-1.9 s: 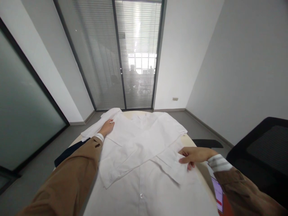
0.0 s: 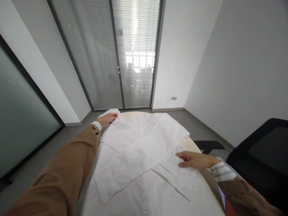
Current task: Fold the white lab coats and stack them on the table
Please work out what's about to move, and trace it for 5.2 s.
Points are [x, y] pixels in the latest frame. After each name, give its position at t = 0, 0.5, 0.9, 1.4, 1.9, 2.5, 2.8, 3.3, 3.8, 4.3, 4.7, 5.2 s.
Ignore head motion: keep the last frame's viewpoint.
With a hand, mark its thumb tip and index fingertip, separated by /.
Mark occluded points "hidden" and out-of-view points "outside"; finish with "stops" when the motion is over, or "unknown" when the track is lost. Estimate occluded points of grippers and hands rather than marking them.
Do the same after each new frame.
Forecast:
white buttoned lab coat: [142, 173] [142, 173] [143, 173] [143, 173] [143, 173] [143, 174] [143, 175] [143, 178] [143, 179] [143, 179] [143, 179] [146, 180]
left hand: [118, 119]/[119, 119] [113, 111]/[115, 112] [117, 116]/[115, 115] [114, 121]/[114, 116] [113, 117]/[113, 116] [138, 146]/[138, 134] [135, 165]/[139, 150] [133, 186]/[142, 167] [133, 195]/[144, 173] [108, 149]/[103, 139] [106, 144]/[101, 146] [127, 145]/[125, 143]
right hand: [179, 166]/[179, 167] [181, 168]/[183, 170] [179, 168]/[183, 169] [177, 169]/[184, 171] [174, 162]/[185, 166] [156, 164]/[153, 149] [154, 175]/[149, 155] [154, 186]/[146, 163] unknown

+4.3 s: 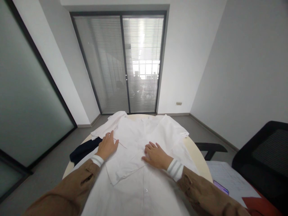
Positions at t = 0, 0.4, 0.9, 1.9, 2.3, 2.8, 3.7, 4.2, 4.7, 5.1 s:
white buttoned lab coat: [145, 163] [145, 163] [147, 164] [141, 151] [143, 152] [143, 152] [143, 153] [144, 152] [144, 150] [147, 156]
left hand: [118, 140]/[115, 132] [117, 135]/[113, 137] [133, 137]/[132, 136] [124, 129]/[124, 126] [138, 134]/[138, 132] [140, 139]/[139, 136] [130, 137]/[129, 135] [126, 135]/[126, 138] [138, 146]/[132, 147] [134, 164]/[132, 164]
right hand: [142, 158]/[143, 152] [134, 165]/[133, 151] [134, 164]/[133, 152] [128, 130]/[127, 125] [130, 125]/[132, 123] [133, 118]/[134, 118] [136, 117]/[137, 117] [136, 116]/[138, 116] unknown

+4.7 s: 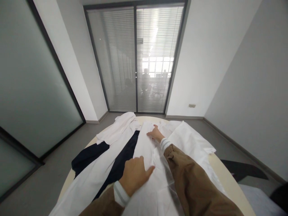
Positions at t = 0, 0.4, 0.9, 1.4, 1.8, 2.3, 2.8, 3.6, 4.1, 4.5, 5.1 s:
white buttoned lab coat: [159, 172] [162, 180] [163, 182] [164, 183] [164, 185] [168, 196] [174, 203] [167, 192] [166, 192] [166, 196] [168, 204]
left hand: [152, 167]/[143, 165] [148, 196]/[144, 193] [161, 201]/[154, 206] outside outside outside outside/[193, 204] [176, 195]/[177, 176] [175, 192]/[174, 172] [174, 189]/[173, 169] [172, 181]/[175, 168]

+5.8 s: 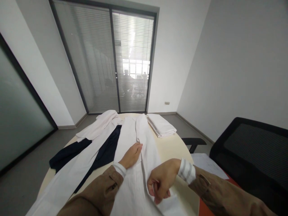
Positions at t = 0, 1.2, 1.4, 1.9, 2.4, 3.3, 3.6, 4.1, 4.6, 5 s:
left hand: [142, 146]/[145, 146] [139, 151]/[141, 144] [147, 157]/[149, 155] outside [170, 213]/[173, 209] [144, 165]/[139, 150] [143, 166]/[140, 150] [151, 179]/[155, 166] [157, 200]/[162, 178] [147, 165]/[151, 151]
right hand: outside/[157, 197] [146, 142]/[145, 138] [145, 146]/[143, 144] [146, 146]/[143, 143] [145, 145]/[143, 141] [140, 140]/[136, 136] [142, 140]/[139, 136] [144, 143]/[138, 137] [139, 138]/[136, 135] [140, 129]/[139, 125]

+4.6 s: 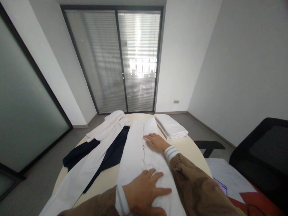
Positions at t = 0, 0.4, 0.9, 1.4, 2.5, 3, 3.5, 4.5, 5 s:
white buttoned lab coat: [145, 167] [145, 164] [143, 159] [142, 158] [143, 160] [143, 160] [144, 160] [142, 157] [142, 157]
left hand: outside/[172, 189] [155, 172]/[159, 156] [155, 171]/[158, 155] [155, 171]/[157, 154] [135, 121]/[134, 116] [132, 122]/[132, 121] [135, 123]/[135, 121] [133, 120]/[132, 118] [136, 120]/[135, 118]
right hand: [146, 142]/[143, 137] [147, 131]/[146, 127] [155, 121]/[155, 119] [151, 123]/[152, 118] [153, 120]/[150, 119] [157, 122]/[153, 123] [154, 117]/[152, 116] [144, 129]/[145, 124] [148, 123]/[150, 117]

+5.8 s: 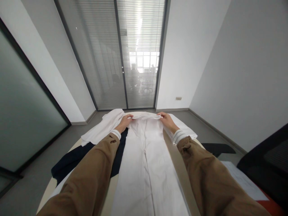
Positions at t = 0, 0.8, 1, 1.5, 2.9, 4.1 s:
white buttoned lab coat: [146, 167] [146, 169] [146, 170] [147, 173] [153, 187] outside
left hand: [134, 119]/[134, 118] [137, 123]/[134, 114] [137, 125]/[134, 117] [136, 121]/[134, 120] [135, 152]/[137, 151] outside
right hand: [158, 118]/[156, 117] [156, 126]/[157, 116] [156, 125]/[156, 119] [160, 122]/[159, 119] [163, 152]/[160, 151] outside

